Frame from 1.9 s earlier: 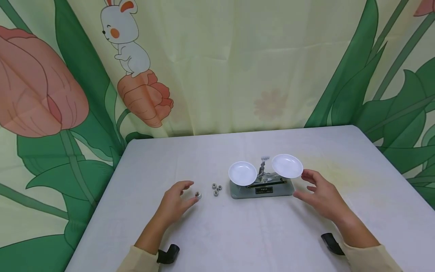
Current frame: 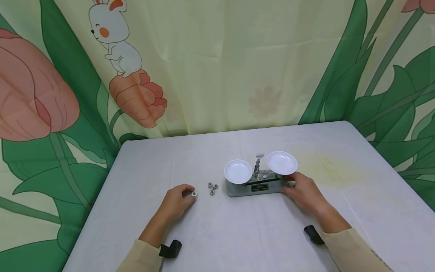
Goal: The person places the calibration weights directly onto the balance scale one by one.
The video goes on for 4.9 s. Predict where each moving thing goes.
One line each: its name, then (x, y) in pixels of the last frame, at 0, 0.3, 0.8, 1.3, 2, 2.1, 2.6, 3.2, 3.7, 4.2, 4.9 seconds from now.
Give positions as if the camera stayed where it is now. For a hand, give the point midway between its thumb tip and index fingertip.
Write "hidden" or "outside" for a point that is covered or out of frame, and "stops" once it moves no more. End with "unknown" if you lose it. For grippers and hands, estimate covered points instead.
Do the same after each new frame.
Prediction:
larger steel calibration weight: (210, 185) (210, 185) (210, 185) (210, 185) (210, 185) (210, 185) (210, 185) (210, 184) (209, 181) (215, 174) (226, 166)
left hand: (196, 196) (197, 196) (197, 197) (197, 196) (208, 186) (209, 185) (213, 184) (213, 185) (212, 183) (217, 176) (229, 168)

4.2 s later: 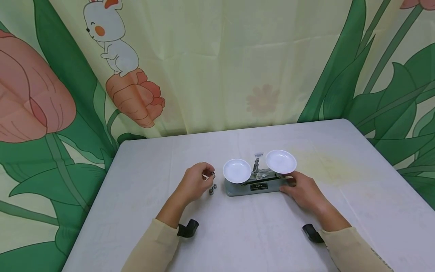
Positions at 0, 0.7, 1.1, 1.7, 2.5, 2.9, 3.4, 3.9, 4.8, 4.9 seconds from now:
larger steel calibration weight: (213, 174) (225, 165) (230, 165) (234, 164) stops
left hand: (216, 176) (227, 168) (232, 166) (236, 165) (238, 165) (238, 164) (230, 159) (218, 173) (214, 191) (214, 191)

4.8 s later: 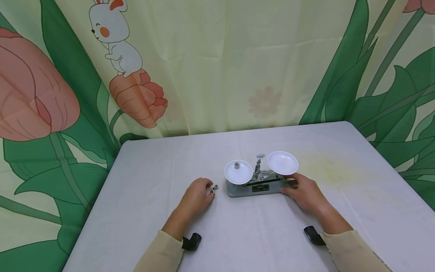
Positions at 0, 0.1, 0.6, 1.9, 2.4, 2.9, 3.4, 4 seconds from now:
larger steel calibration weight: (212, 192) (212, 192) (212, 191) (211, 182) (211, 177) (216, 173) (228, 169) (241, 171)
left hand: (215, 192) (215, 192) (215, 194) (214, 184) (214, 178) (219, 175) (231, 171) (244, 172)

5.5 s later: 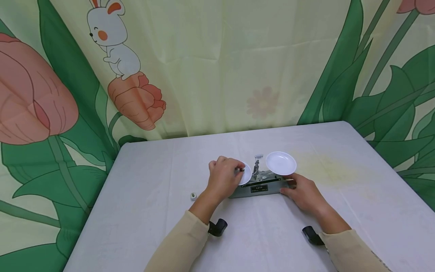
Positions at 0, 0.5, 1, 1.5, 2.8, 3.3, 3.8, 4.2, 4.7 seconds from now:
small steel calibration weight: (213, 189) (213, 189) (213, 189) (213, 189) (213, 189) (212, 186) (211, 180) (213, 177) (217, 173)
left hand: (246, 171) (242, 167) (219, 172) (217, 186) (217, 190) (216, 188) (214, 181) (216, 178) (221, 175)

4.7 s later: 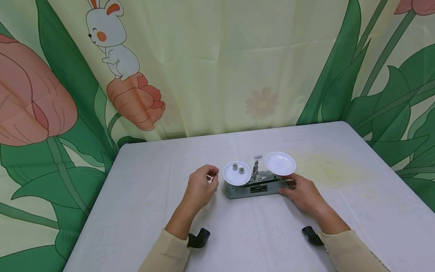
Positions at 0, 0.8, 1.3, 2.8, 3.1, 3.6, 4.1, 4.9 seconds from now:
small steel calibration weight: (217, 174) (224, 170) (226, 169) (231, 170) stops
left hand: (220, 176) (228, 171) (230, 170) (233, 171) (234, 171) (234, 170) (226, 169) (219, 186)

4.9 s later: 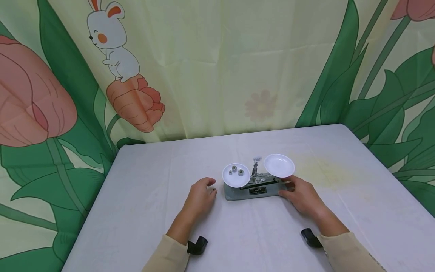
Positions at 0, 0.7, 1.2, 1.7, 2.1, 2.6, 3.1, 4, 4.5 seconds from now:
small steel calibration weight: (214, 189) (214, 189) (214, 188) (214, 188) (215, 183) (216, 179) (220, 175) (229, 175) (231, 175)
left hand: (218, 188) (218, 190) (219, 191) (218, 190) (219, 185) (219, 180) (224, 177) (234, 177) (235, 177)

